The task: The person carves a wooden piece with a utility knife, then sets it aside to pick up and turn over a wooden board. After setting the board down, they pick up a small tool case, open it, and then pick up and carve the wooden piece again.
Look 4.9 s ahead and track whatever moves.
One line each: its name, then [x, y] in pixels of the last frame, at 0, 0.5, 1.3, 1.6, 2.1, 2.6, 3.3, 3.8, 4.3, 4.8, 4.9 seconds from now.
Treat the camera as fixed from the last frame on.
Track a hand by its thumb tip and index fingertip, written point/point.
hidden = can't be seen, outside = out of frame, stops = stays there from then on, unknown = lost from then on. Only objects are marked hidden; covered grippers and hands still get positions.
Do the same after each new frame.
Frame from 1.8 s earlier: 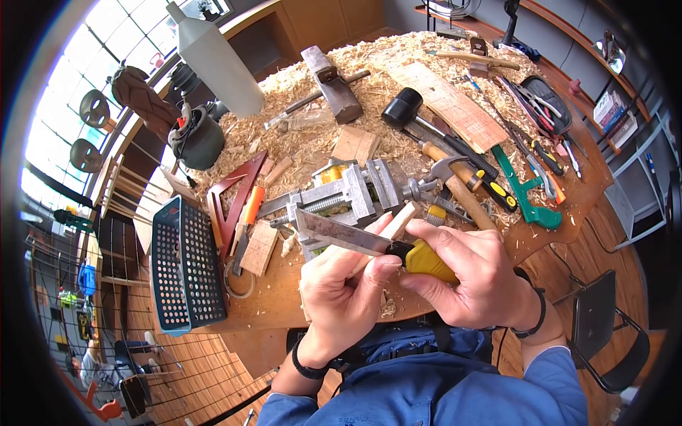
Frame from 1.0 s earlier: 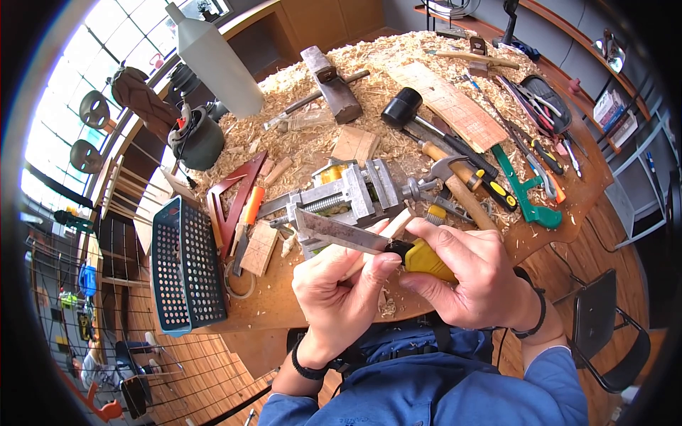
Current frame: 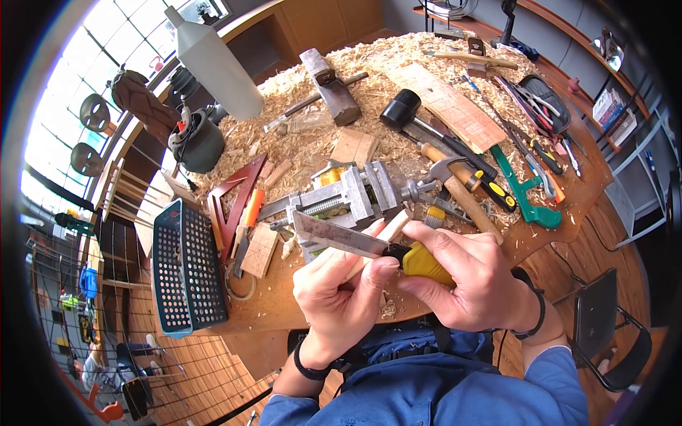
small pale wooden stick: [384, 236] [382, 233] [369, 223] [372, 232] [372, 222] [376, 225] stops
yellow-handled utility knife: [397, 252] [396, 247] [419, 210] [403, 229] [394, 251] [391, 255] [389, 258] [389, 255] [389, 253] stops
left hand: [393, 258]/[375, 224] [389, 254]/[376, 245] [364, 234]/[382, 225] [364, 243]/[385, 224] [385, 263]/[373, 207] [387, 263]/[380, 212] [383, 262]/[358, 204] [389, 262]/[374, 211] [387, 262]/[368, 207] stops
right hand: [402, 286]/[410, 221] [399, 282]/[409, 213] [420, 247]/[428, 197] [408, 262]/[414, 203] [404, 280]/[405, 220] [401, 287]/[399, 225] [398, 290]/[398, 227] [396, 287]/[398, 224] stops

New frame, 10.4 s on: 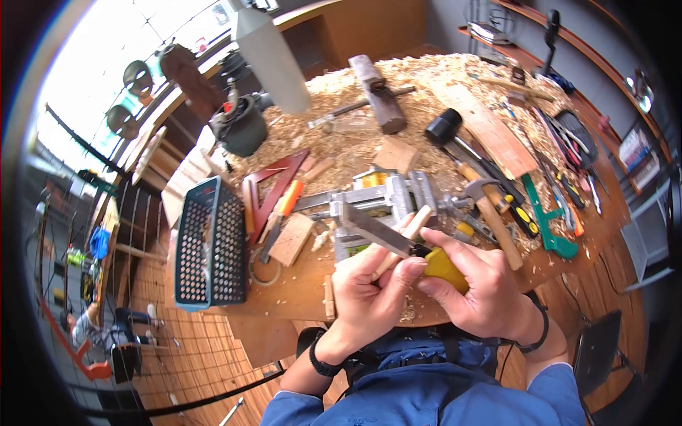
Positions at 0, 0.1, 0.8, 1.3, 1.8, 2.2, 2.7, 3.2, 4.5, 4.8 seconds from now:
small pale wooden stick: [410, 232] [403, 236] [363, 248] [372, 248] [383, 241] [398, 235] [395, 233] [379, 243] [384, 238] [385, 236]
yellow-handled utility knife: [420, 252] [413, 255] [373, 265] [382, 262] [398, 255] [411, 252] [410, 249] [393, 258] stops
left hand: [418, 259]/[408, 216] [411, 262]/[401, 216] [377, 277]/[359, 230] [380, 273]/[369, 227] [395, 271]/[390, 226] [408, 262]/[402, 213] [406, 259]/[400, 213] [391, 271]/[377, 218] [399, 264]/[380, 214] [397, 265]/[382, 215]
right hand: [418, 287]/[427, 233] [414, 288]/[421, 235] [382, 300]/[379, 251] [386, 299]/[388, 251] [396, 291]/[402, 249] [409, 285]/[415, 245] [410, 279]/[414, 241] [399, 290]/[400, 244] [410, 289]/[404, 240] [410, 290]/[404, 240]

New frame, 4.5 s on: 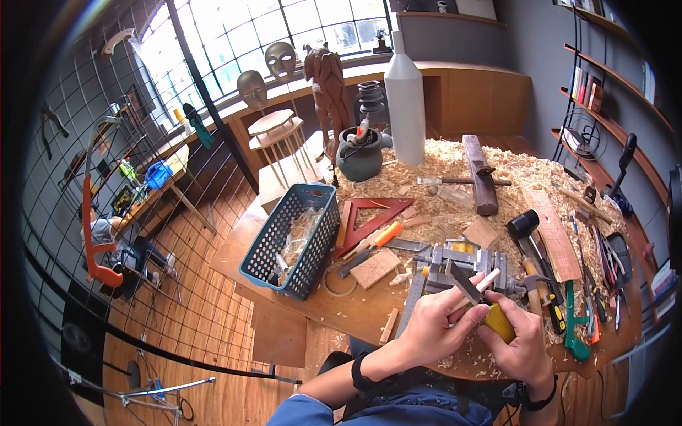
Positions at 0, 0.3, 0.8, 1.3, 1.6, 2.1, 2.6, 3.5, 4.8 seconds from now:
small pale wooden stick: [478, 288] [479, 287] [481, 290] [482, 290] [482, 290] [482, 290] [482, 291] [484, 289] [494, 290]
left hand: [482, 309]/[482, 271] [480, 310]/[483, 272] [480, 311]/[484, 273] [480, 313]/[485, 274] [480, 315]/[486, 276] [479, 312]/[485, 275] [480, 312]/[487, 275] [481, 315]/[486, 273] [490, 316]/[497, 270]

